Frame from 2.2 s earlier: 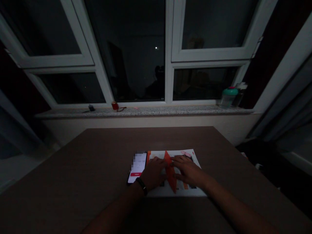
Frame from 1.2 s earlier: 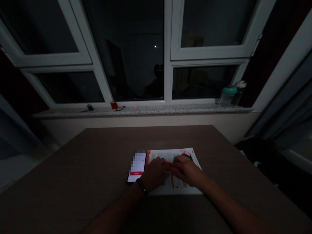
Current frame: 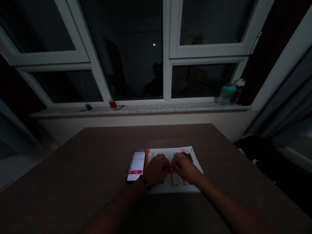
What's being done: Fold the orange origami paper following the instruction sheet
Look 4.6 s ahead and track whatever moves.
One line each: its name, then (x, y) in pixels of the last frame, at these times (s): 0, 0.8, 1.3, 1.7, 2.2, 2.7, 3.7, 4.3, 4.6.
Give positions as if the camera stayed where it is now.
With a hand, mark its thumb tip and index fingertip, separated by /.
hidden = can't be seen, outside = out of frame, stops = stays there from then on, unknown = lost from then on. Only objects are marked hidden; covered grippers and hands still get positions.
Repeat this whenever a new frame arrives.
orange origami paper: (170, 168) (171, 166) (170, 166) (170, 167) (170, 167) (171, 167) (171, 176) stops
left hand: (170, 168)/(168, 167) (172, 167)/(169, 165) (168, 165)/(167, 167) (169, 170)/(168, 169) (170, 168)/(170, 164) (170, 169)/(170, 169) (169, 170)/(170, 164) (168, 170)/(171, 162) (168, 170)/(171, 161)
right hand: (174, 164)/(174, 169) (174, 166)/(173, 167) (173, 166)/(174, 168) (172, 170)/(172, 171) (174, 163)/(173, 166) (173, 169)/(172, 168) (174, 176)/(167, 164) (174, 176)/(167, 162) (173, 177)/(166, 160)

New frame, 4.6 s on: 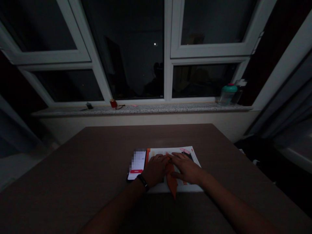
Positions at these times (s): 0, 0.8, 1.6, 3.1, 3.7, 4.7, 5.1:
orange origami paper: (171, 175) (171, 177) (170, 172) (169, 167) (169, 169) (170, 170) (170, 171)
left hand: (168, 170)/(171, 161) (167, 175)/(172, 160) (171, 171)/(172, 160) (168, 168)/(164, 170) (169, 168)/(169, 163) (168, 167)/(165, 161) (168, 167)/(166, 151)
right hand: (173, 176)/(167, 160) (173, 176)/(169, 166) (173, 169)/(167, 157) (174, 163)/(173, 165) (172, 167)/(167, 161) (172, 166)/(170, 158) (174, 166)/(173, 164)

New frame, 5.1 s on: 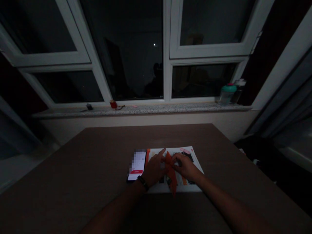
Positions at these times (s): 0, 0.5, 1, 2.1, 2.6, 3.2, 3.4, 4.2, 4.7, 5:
left hand: (168, 168)/(166, 152) (170, 165)/(168, 156) (168, 167)/(166, 164) (165, 168)/(167, 168) (167, 170)/(167, 166) (165, 173)/(168, 166) (167, 169)/(168, 164) (166, 167)/(167, 165) stops

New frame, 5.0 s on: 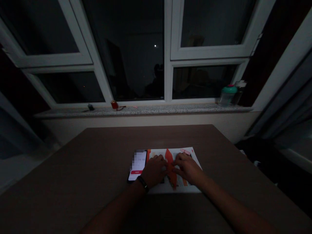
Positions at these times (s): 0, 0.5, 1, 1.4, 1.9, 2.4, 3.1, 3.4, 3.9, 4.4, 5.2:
orange origami paper: (171, 169) (171, 166) (174, 166) (172, 162) (172, 162) (173, 164) (171, 169) (171, 169) (171, 169) (171, 168) (173, 171)
left hand: (169, 171)/(168, 168) (171, 175)/(170, 169) (172, 181)/(175, 172) (172, 179)/(175, 168) (174, 180)/(175, 169) (174, 178)/(175, 168) (167, 166)/(165, 164) (167, 167)/(165, 161) (171, 166)/(168, 163) (167, 163)/(165, 164) (171, 165)/(167, 165)
right hand: (173, 170)/(173, 167) (176, 164)/(173, 163) (177, 167)/(174, 165) (178, 163)/(176, 161) (179, 162)/(177, 161) (176, 162)/(173, 163) (175, 167)/(171, 168) (175, 166)/(174, 161) (176, 163)/(176, 163) (174, 163)/(176, 164) (175, 162)/(176, 166)

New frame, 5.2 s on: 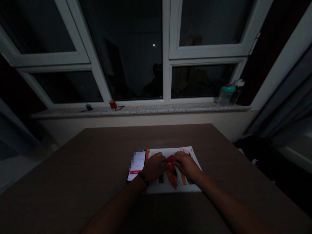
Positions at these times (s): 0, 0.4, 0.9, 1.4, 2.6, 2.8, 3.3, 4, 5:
left hand: (170, 165)/(166, 164) (167, 166)/(167, 167) (167, 165)/(167, 166) (167, 167)/(167, 170) (168, 170)/(170, 169) (168, 171)/(171, 168) (169, 167)/(168, 165) (168, 165)/(169, 165) (165, 170)/(169, 163)
right hand: (174, 162)/(175, 165) (173, 166)/(172, 166) (174, 165)/(174, 168) (175, 167)/(173, 170) (177, 167)/(171, 163) (177, 163)/(172, 163) (173, 167)/(171, 166) (172, 165)/(174, 167) (175, 170)/(170, 166)

